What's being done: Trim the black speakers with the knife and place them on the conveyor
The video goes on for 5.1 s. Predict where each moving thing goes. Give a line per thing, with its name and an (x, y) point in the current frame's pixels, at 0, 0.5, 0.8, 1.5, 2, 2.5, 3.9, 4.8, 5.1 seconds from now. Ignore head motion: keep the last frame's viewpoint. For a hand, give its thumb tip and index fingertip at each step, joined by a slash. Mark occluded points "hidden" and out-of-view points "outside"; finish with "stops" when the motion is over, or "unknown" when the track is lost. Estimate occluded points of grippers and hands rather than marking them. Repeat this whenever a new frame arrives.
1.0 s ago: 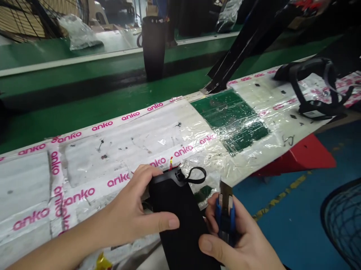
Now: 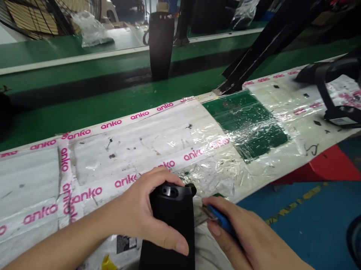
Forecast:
blue utility knife: (217, 218) (204, 211) (204, 209) (203, 209) (202, 206) (204, 201) (213, 213) (204, 213) (202, 213)
black cylindrical speaker: (170, 229) (172, 219) (172, 218) (173, 218) (173, 219) (176, 235) (175, 233) (175, 225) (175, 224)
left hand: (189, 251)/(182, 190) (191, 250)/(184, 187) (192, 250)/(185, 188) (192, 252)/(184, 191) (193, 245)/(178, 205) (190, 235)/(177, 203) (189, 246)/(172, 192) (185, 247)/(172, 192) (186, 239)/(175, 194)
right hand: (213, 217)/(198, 197) (215, 207)/(194, 193) (219, 207)/(196, 190) (220, 206)/(196, 191) (210, 204)/(203, 205) (217, 203)/(222, 210) (211, 219)/(198, 209) unknown

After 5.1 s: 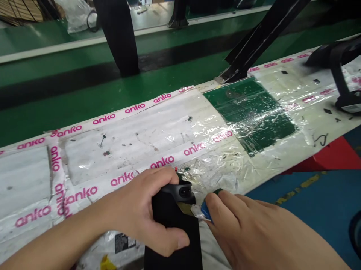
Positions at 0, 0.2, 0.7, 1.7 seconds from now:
blue utility knife: (203, 211) (206, 203) (216, 212) (206, 204)
right hand: (233, 224)/(202, 204) (223, 207)/(211, 212) (221, 214)/(217, 221) (224, 207)/(212, 216)

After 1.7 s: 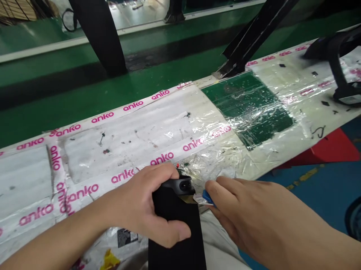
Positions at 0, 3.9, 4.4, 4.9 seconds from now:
blue utility knife: (205, 197) hidden hidden (240, 188)
black cylindrical speaker: (175, 224) outside stops
black cylindrical speaker: hidden (90, 95) (158, 203) (172, 224)
left hand: (186, 234)/(172, 190) (77, 60)/(40, 32) (144, 175)/(140, 140) (164, 215)/(161, 167)

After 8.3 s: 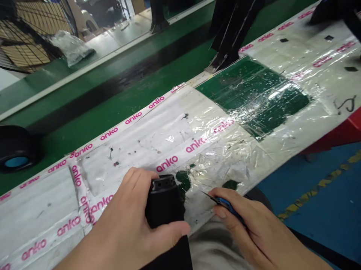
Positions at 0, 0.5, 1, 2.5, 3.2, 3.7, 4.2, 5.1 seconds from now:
blue utility knife: (225, 204) (219, 225) (202, 202) (216, 201) (196, 201) (199, 191) (224, 203) (223, 185)
black cylindrical speaker: (166, 221) (172, 228) (163, 224) (169, 224) (169, 223) (172, 223) (173, 230) (163, 231)
left hand: (177, 218)/(162, 190) (175, 227)/(174, 190) (189, 235)/(174, 190) (187, 218)/(176, 194) (186, 218)/(175, 197) (188, 217)/(179, 195) (190, 213)/(175, 195) (173, 241)/(162, 186)
right hand: (208, 201)/(199, 190) (207, 228)/(197, 212) (210, 204)/(196, 190) (246, 209)/(213, 202) (231, 211)/(198, 197) (237, 213)/(207, 203) (247, 207)/(224, 195) (214, 186)/(205, 182)

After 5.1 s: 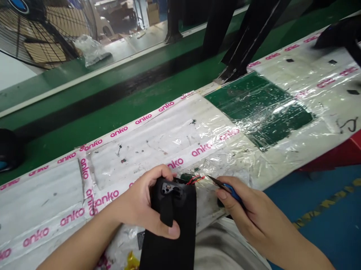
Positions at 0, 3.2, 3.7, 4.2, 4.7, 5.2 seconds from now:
blue utility knife: (228, 189) (200, 10) (264, 40) (228, 180) (221, 189) (202, 206)
black cylindrical speaker: (171, 225) (49, 127) stops
black cylindrical speaker: (217, 27) (188, 23) (157, 83) hidden (177, 214) (167, 200)
right hand: (219, 189)/(210, 185) (189, 11)/(194, 2) (209, 46)/(207, 48) (208, 213)/(195, 178) (210, 196)/(198, 180) (231, 213)/(194, 191)

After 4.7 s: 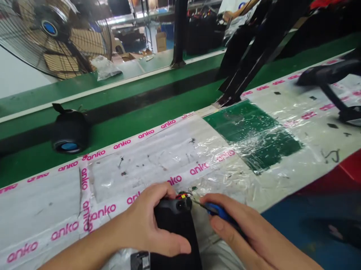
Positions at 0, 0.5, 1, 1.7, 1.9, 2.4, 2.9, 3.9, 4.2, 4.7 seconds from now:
blue utility knife: (217, 211) (198, 228) (197, 226) (206, 214) (242, 211) (224, 238) (200, 236) (196, 227) stops
black cylindrical speaker: (175, 234) (172, 231) (172, 231) (176, 245) (167, 246) (169, 247) (164, 245) (162, 234) stops
left hand: (192, 253)/(170, 205) (190, 252)/(174, 205) (187, 256)/(177, 201) (182, 253)/(175, 209) (162, 240)/(167, 217) outside/(165, 209) (170, 255)/(171, 211) (164, 257)/(170, 205) (165, 256)/(172, 203) (166, 255)/(175, 203)
right hand: (207, 218)/(195, 199) (226, 238)/(191, 211) (233, 238)/(197, 213) (212, 210)/(208, 213) (230, 214)/(219, 194) (215, 239)/(207, 220) (206, 238)/(194, 222) (203, 225)/(191, 213) (205, 226)/(192, 212) (208, 226)/(195, 215)

